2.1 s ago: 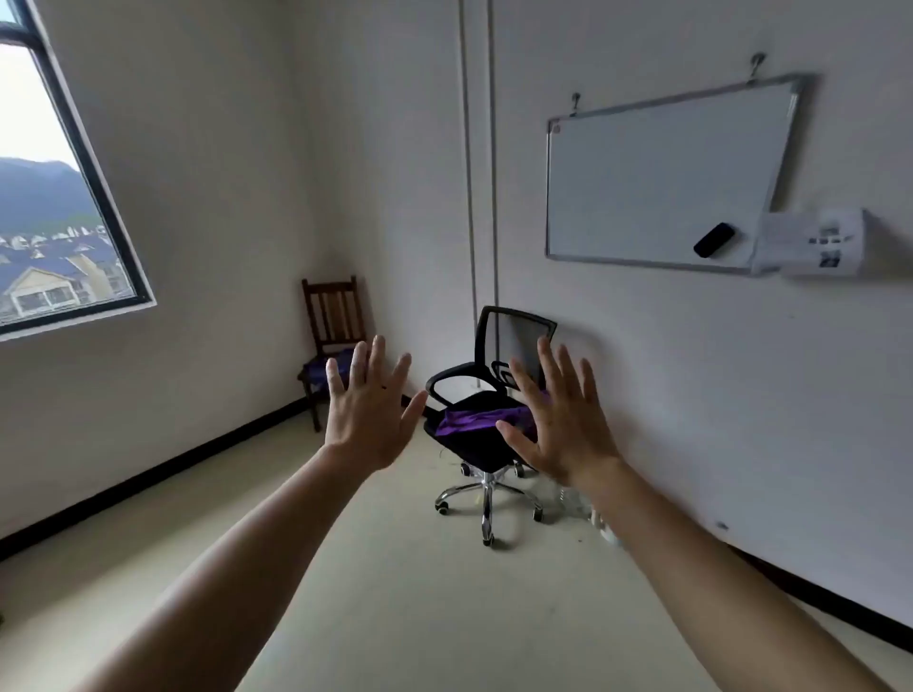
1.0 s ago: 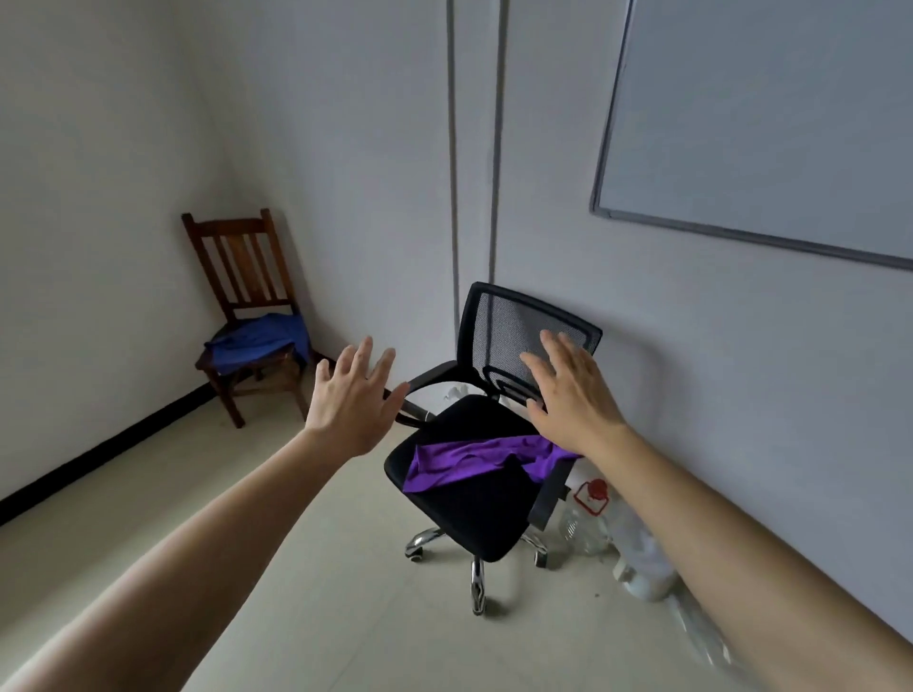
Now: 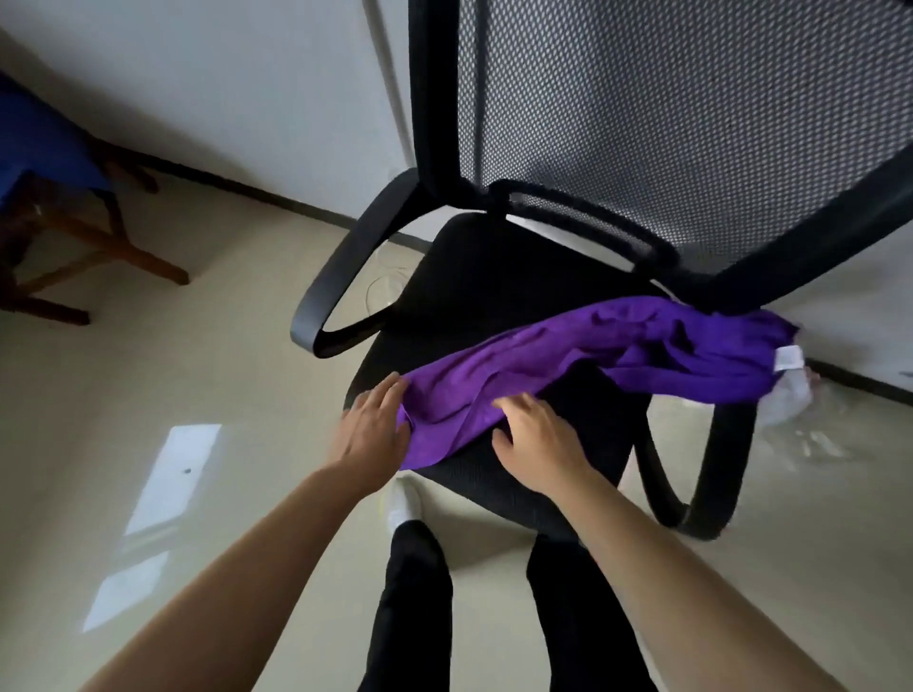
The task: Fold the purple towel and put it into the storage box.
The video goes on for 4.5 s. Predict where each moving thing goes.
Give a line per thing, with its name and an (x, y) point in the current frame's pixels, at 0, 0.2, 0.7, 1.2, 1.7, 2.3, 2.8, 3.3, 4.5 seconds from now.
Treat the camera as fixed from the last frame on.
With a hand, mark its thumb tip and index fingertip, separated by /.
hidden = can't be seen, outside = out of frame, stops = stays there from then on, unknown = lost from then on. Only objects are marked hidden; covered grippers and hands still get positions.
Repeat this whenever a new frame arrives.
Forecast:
purple towel: (592, 342) (583, 348) (580, 347) (605, 359) (597, 374) (587, 451) hidden hidden hidden
left hand: (404, 418)/(404, 372) (400, 439)/(420, 412) (391, 371)/(391, 366) (403, 423)/(401, 405) (368, 418)/(378, 403) outside unknown
right hand: (499, 431)/(497, 408) (457, 450)/(453, 425) (478, 442)/(488, 452) (527, 470)/(520, 430) (541, 467)/(553, 465) (748, 382)/(795, 367) unknown

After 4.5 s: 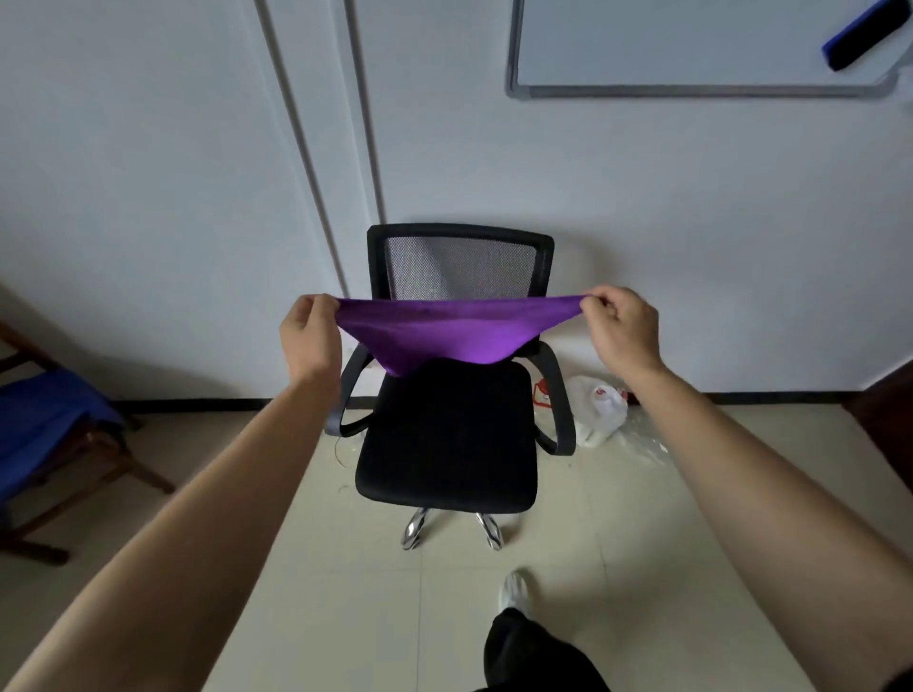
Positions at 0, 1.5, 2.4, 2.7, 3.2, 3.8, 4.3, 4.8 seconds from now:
purple towel: (449, 328) (458, 417) (446, 430) (443, 423) (443, 423) (443, 423) (445, 428) (444, 446)
left hand: (332, 308)/(342, 311) (378, 414)/(381, 415) (405, 390)/(379, 381) (426, 423)/(411, 397) (412, 507)/(423, 464) (400, 497)/(410, 469) (396, 485)/(394, 493) (388, 530)/(378, 530)
right hand: (588, 301)/(574, 310) (525, 389)/(518, 389) (484, 389)/(489, 371) (471, 417)/(471, 391) (514, 476)/(492, 448) (512, 485)/(498, 472) (508, 461)/(514, 465) (523, 502)/(526, 497)

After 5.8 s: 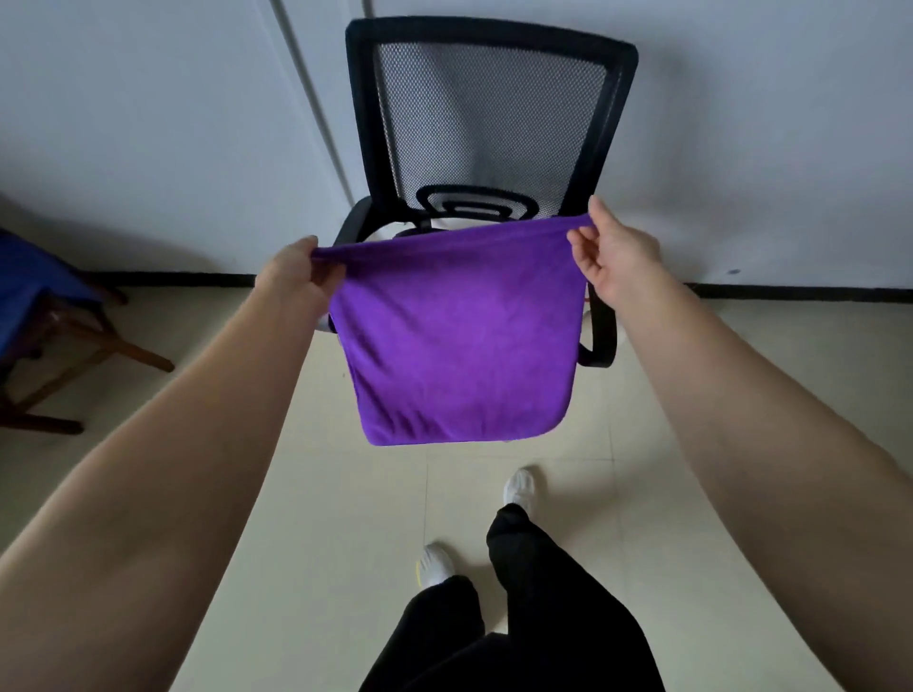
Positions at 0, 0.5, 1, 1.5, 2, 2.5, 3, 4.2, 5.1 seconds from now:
purple towel: (459, 335) (463, 261) (465, 386) (463, 356) (466, 344) (469, 348) (470, 342) (422, 339) (411, 286)
left hand: (319, 241)/(322, 250) (346, 267)/(335, 274) (385, 458)/(383, 459) (379, 355)/(380, 355) (394, 301)/(391, 302) (466, 387)/(465, 321) (467, 387)/(467, 316) (375, 340)/(381, 342) (378, 288)/(393, 271)
right hand: (586, 198)/(585, 219) (594, 253)/(593, 269) (552, 453)/(555, 462) (551, 347)/(550, 348) (540, 310)/(543, 313) (523, 345)/(533, 352) (521, 341)/(522, 335) (476, 340)/(480, 336) (445, 295)/(438, 277)

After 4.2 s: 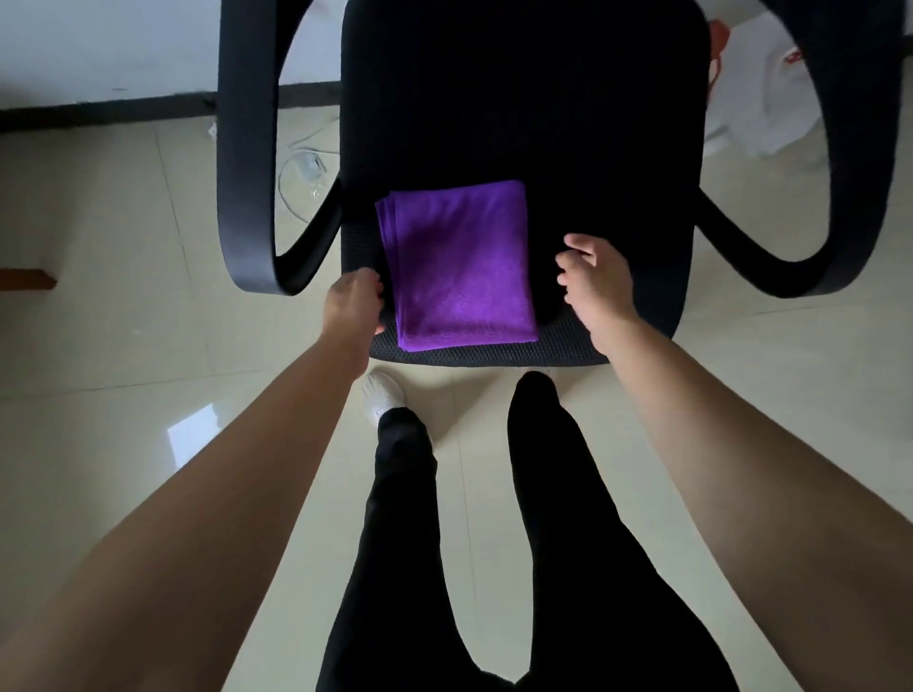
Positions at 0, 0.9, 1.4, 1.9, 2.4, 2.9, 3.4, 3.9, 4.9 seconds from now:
purple towel: (459, 265) (476, 223) hidden hidden hidden outside outside outside outside
left hand: (373, 279)/(386, 283) (400, 260)/(418, 184) unknown
right hand: (560, 256)/(560, 241) (571, 246)/(533, 177) unknown

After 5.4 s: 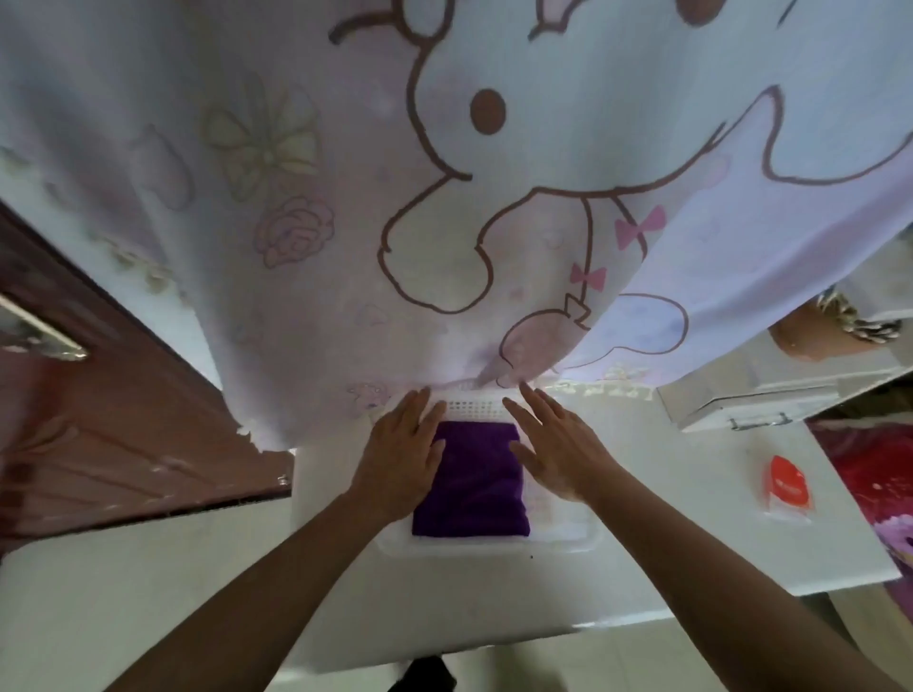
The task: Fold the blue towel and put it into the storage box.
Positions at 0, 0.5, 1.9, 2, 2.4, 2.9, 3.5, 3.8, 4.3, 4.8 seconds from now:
left hand: (444, 436)/(437, 399) outside unknown
right hand: (509, 436)/(509, 389) (343, 677)/(313, 569) unknown

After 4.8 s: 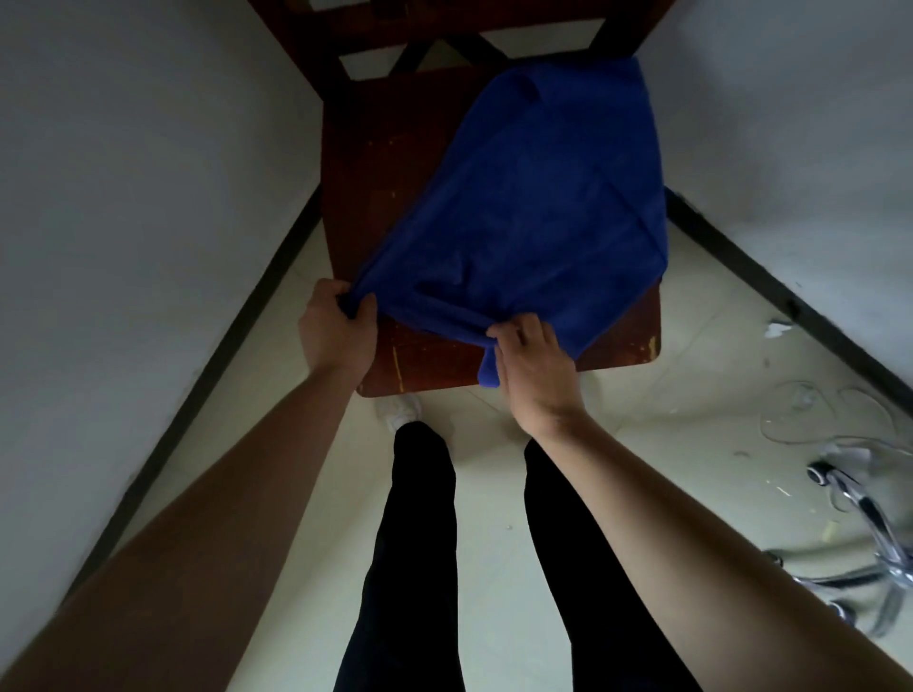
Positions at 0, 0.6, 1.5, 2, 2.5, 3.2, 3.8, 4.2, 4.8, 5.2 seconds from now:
blue towel: (535, 214) (536, 264) hidden hidden hidden hidden (539, 557) (539, 436) (504, 293) (487, 276)
right hand: (509, 370)/(499, 340) (582, 389)/(608, 353) unknown

